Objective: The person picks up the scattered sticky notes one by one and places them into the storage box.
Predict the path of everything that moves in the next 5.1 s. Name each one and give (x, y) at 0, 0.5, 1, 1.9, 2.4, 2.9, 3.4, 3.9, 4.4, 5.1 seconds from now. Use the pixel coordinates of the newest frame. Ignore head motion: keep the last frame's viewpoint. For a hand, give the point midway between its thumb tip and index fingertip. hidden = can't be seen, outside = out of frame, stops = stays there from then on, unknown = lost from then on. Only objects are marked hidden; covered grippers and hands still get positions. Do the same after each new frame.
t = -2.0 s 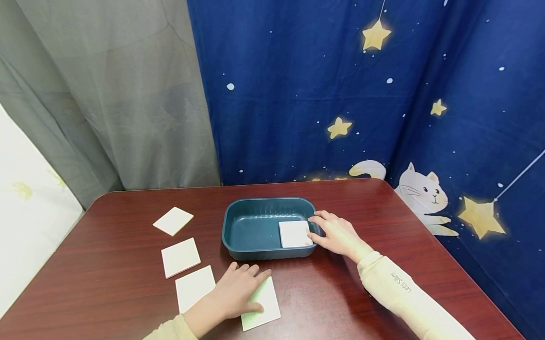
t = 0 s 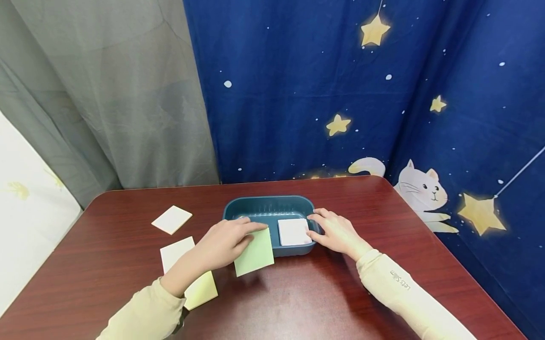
light green sticky note pad: (254, 251) (254, 232) (254, 226) (254, 226) (254, 228) (254, 231) (253, 233) stops
left hand: (254, 232) (254, 214) (253, 207) (254, 209) (255, 210) (254, 214) (252, 217) (252, 218) (255, 221) (256, 222)

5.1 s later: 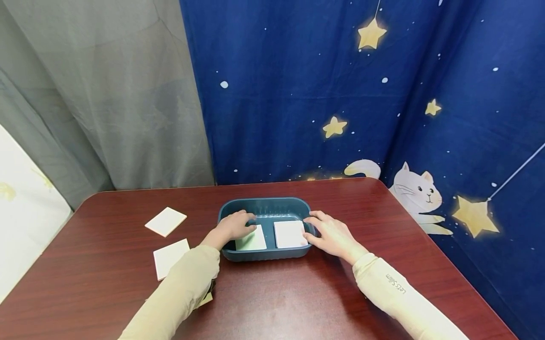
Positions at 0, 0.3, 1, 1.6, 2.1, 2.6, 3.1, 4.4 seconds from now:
yellow sticky note pad: (206, 299) (206, 299) (206, 299) (206, 299) (206, 299) (206, 299) (195, 295) (197, 301)
left hand: (252, 224) (256, 226) (249, 238) (223, 258) (202, 279) (191, 294) stops

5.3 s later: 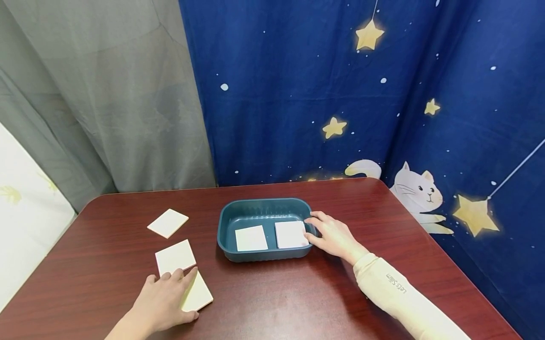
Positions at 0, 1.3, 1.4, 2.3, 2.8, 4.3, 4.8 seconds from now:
yellow sticky note pad: (192, 295) (205, 272) (207, 269) (225, 242) (235, 233) (249, 228) (249, 232)
left hand: (191, 294) (206, 269) (207, 266) (225, 242) (234, 232) (247, 228) (247, 232)

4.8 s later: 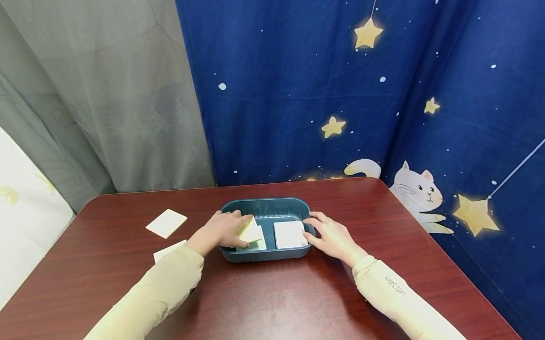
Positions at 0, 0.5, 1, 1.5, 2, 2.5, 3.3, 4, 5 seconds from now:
left hand: (246, 232) (247, 236) (246, 239) (246, 240) (246, 240) (248, 238) (237, 222) (213, 218) (182, 238)

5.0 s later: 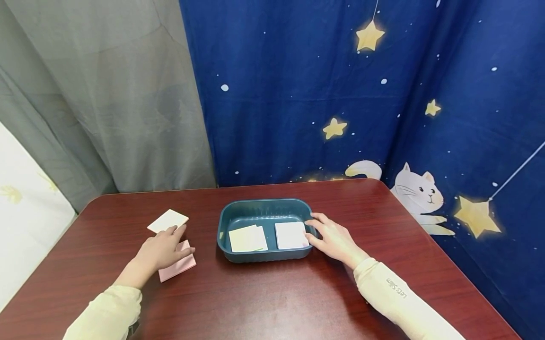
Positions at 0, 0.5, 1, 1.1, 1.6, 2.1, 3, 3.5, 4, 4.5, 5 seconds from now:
pink sticky note pad: (177, 263) (177, 263) (177, 263) (177, 263) (179, 258) (179, 259) (181, 260) (181, 261) (181, 263) (183, 251) (194, 233)
left hand: (184, 238) (180, 247) (182, 252) (183, 252) (184, 258) (180, 258) (182, 256) (183, 257) (183, 260) (184, 246) (196, 229)

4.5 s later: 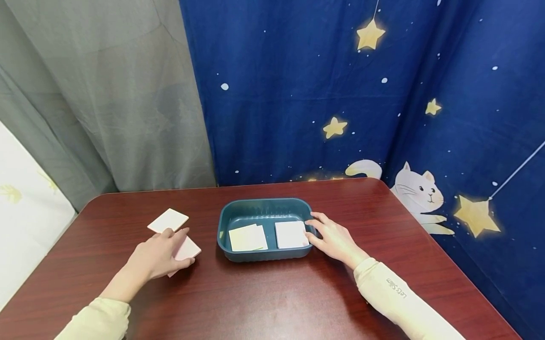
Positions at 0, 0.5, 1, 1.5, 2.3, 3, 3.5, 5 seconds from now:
pink sticky note pad: (183, 252) (194, 235) (213, 227) (224, 224) (234, 227) (242, 230) (244, 232) (252, 237)
left hand: (184, 245) (197, 229) (216, 223) (227, 219) (235, 223) (243, 226) (245, 227) (251, 237)

